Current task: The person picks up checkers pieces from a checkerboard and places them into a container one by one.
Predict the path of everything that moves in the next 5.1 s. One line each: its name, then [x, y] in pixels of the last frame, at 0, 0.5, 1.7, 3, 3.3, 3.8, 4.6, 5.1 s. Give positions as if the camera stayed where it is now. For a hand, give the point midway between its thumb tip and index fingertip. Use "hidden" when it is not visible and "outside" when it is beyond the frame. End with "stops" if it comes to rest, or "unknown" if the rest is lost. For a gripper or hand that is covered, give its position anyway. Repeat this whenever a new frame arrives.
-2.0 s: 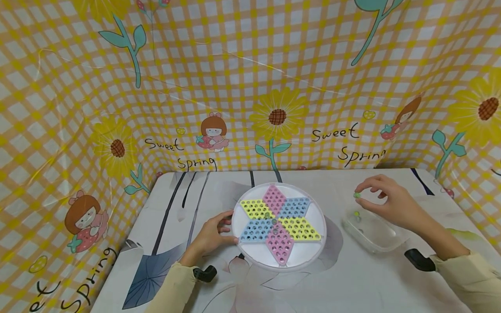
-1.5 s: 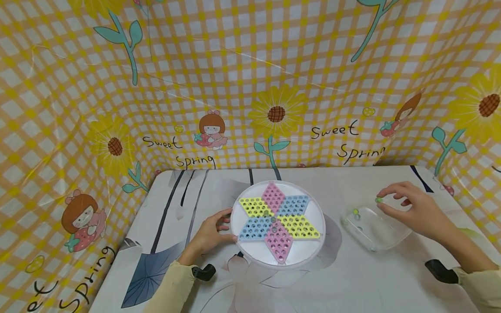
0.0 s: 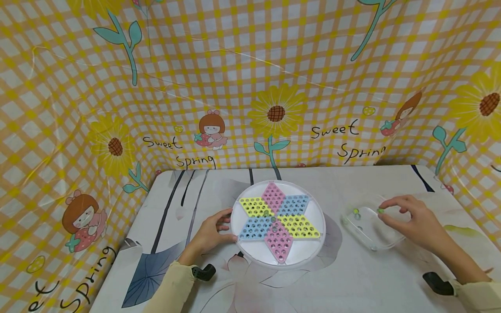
green glass marble: [381, 211] [366, 207] stops
right hand: [390, 211] [389, 210] [385, 202] [355, 184] [345, 183] [313, 183] [280, 202] [278, 210]

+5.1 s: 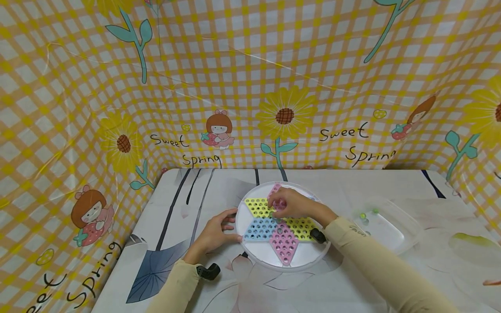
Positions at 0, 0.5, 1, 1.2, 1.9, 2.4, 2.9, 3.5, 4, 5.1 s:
green glass marble: [272, 214] [272, 213] [272, 213] [272, 211] [272, 204] [284, 201] [322, 199] [372, 201] [386, 204] [390, 215]
right hand: [284, 211] [285, 213] [285, 214] [286, 212] [285, 205] [297, 202] [334, 200] [383, 203] [396, 206] [402, 215]

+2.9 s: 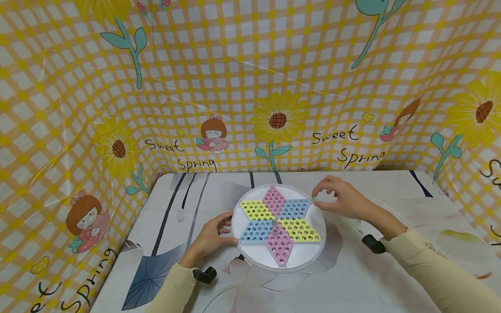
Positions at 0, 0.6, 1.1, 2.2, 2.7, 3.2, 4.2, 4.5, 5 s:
green glass marble: [315, 199] [362, 200] [375, 203] [380, 213] [363, 226] [363, 226] hidden hidden hidden
right hand: [326, 200] [373, 202] [385, 205] [391, 213] [388, 206] [380, 206] [320, 204] [305, 212] [289, 225]

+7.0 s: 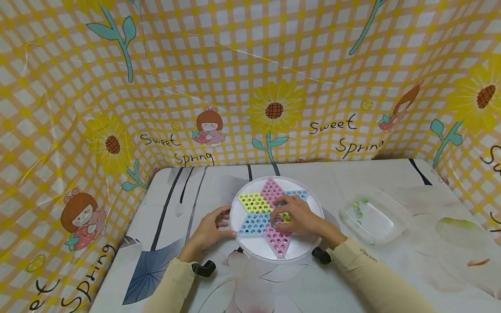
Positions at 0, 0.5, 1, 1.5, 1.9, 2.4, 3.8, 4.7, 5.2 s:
clear glass marble: [273, 223] [273, 223] [275, 214] [278, 206] [283, 203] [290, 198] [375, 196] [385, 206] [381, 209]
right hand: [287, 224] [287, 224] [289, 215] [291, 206] [295, 203] [302, 199] [385, 197] [395, 206] [391, 209]

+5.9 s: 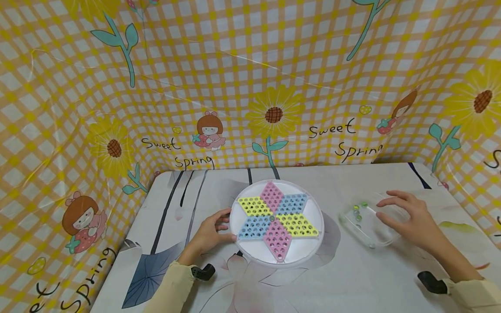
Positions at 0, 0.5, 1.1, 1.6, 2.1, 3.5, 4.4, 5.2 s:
right hand: [389, 210] [384, 199] [369, 190] [352, 183] [328, 177] [280, 208] [285, 218] [285, 218]

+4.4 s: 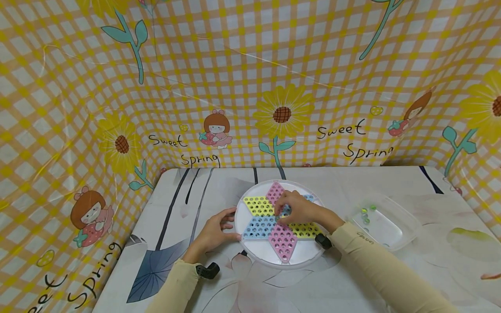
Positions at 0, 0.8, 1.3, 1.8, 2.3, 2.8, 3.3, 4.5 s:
green glass marble: [277, 218] [277, 218] [276, 215] [272, 207] [274, 204] [294, 200] [332, 199] hidden
right hand: [291, 219] [290, 219] [289, 217] [284, 208] [287, 205] [307, 201] [343, 201] unknown

